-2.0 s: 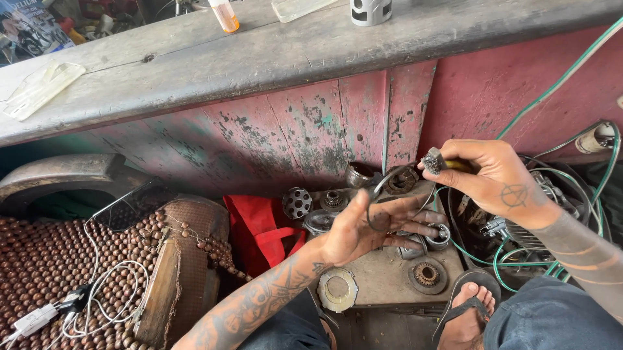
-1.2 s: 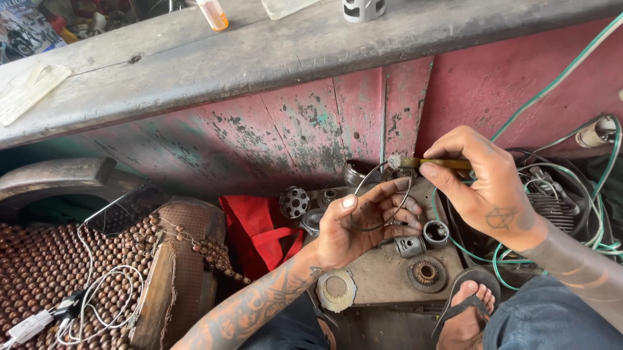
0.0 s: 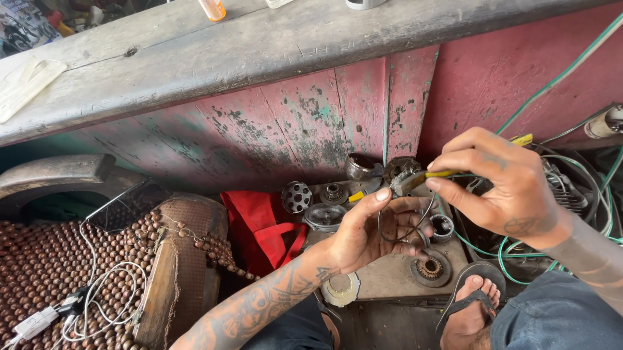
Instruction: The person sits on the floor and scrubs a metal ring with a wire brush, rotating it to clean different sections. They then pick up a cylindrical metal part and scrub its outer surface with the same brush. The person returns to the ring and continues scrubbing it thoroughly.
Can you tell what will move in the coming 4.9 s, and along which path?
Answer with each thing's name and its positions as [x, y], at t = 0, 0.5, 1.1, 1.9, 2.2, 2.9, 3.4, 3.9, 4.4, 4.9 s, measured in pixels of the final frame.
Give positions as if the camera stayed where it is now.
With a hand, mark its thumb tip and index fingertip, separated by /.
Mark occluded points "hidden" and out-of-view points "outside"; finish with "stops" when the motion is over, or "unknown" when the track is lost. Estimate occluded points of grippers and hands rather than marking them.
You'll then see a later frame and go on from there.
thin metal ring: [406, 209] [410, 211] [406, 212] [405, 209] [403, 208] [396, 206] [386, 197] [389, 206] [392, 212] [395, 216]
yellow-handled wire brush: [454, 169] [458, 168] [453, 169] [463, 166] [459, 167] [438, 183] [429, 171] [406, 177] [423, 167] [420, 174]
left hand: [387, 190]/[431, 208] [391, 195]/[434, 210] [390, 198]/[428, 209] [386, 198]/[430, 205] [385, 195]/[431, 205] [382, 212]/[421, 190] [359, 205]/[409, 172] [380, 221]/[398, 170] [376, 231]/[400, 168] [377, 235]/[398, 169]
right hand: [432, 173]/[435, 165] [436, 170]/[439, 163] [430, 174]/[433, 166] [437, 177]/[441, 170] [435, 177]/[439, 168] [420, 185]/[419, 180] [432, 171]/[424, 172] [406, 184]/[406, 179] [428, 176]/[428, 170] [421, 184]/[422, 177]

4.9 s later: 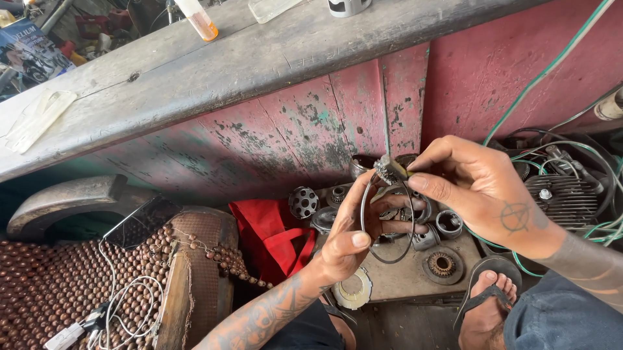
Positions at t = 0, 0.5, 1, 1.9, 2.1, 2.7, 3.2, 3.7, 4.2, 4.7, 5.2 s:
thin metal ring: [387, 217] [386, 214] [385, 205] [387, 212] [388, 209] [387, 221] [395, 220] [399, 226] stops
yellow-handled wire brush: [410, 173] [400, 178] [395, 190] [398, 186] [398, 183] [431, 165] [426, 170] [427, 178] [423, 185] [424, 185] [425, 180]
left hand: [370, 237]/[389, 170] [372, 225]/[388, 168] [372, 220]/[387, 166] [374, 215]/[391, 165] [371, 212]/[387, 166] [360, 215]/[415, 184] [378, 220]/[412, 183] [383, 226]/[416, 188] stops
right hand: [412, 183]/[412, 176] [398, 193]/[400, 187] [399, 197]/[397, 190] [399, 193]/[400, 189] [400, 193]/[401, 191] [422, 174]/[423, 162] [420, 185]/[416, 171] [421, 190]/[421, 176] [420, 198]/[415, 184] [420, 196]/[417, 181] [420, 193]/[418, 178]

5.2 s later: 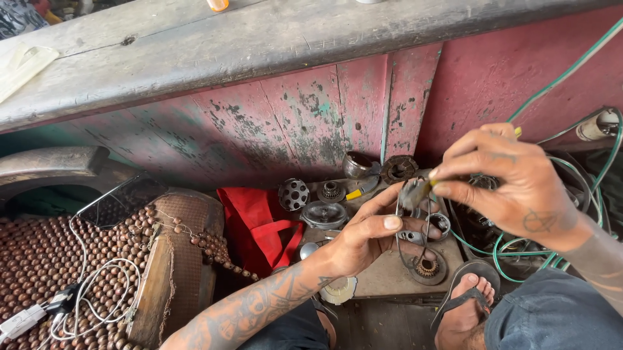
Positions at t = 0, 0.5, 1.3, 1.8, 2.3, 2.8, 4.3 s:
thin metal ring: [413, 224] [410, 221] [393, 194] [323, 66] [325, 61] [320, 62] [332, 198]
yellow-handled wire brush: [442, 178] [444, 175] [481, 133] [476, 126] [468, 136] [473, 143] [399, 215]
left hand: [399, 221]/[426, 187] [396, 217]/[424, 187] [401, 204]/[384, 128] [345, 104]/[318, 21] [348, 101]/[325, 9] [354, 98]/[294, 17] [354, 229]/[322, 159]
right hand: [435, 191]/[435, 176] [433, 189]/[433, 175] [468, 140]/[470, 127] [470, 133]/[471, 122] [465, 141]/[465, 132] [472, 146]/[471, 138] [400, 218]/[394, 213]

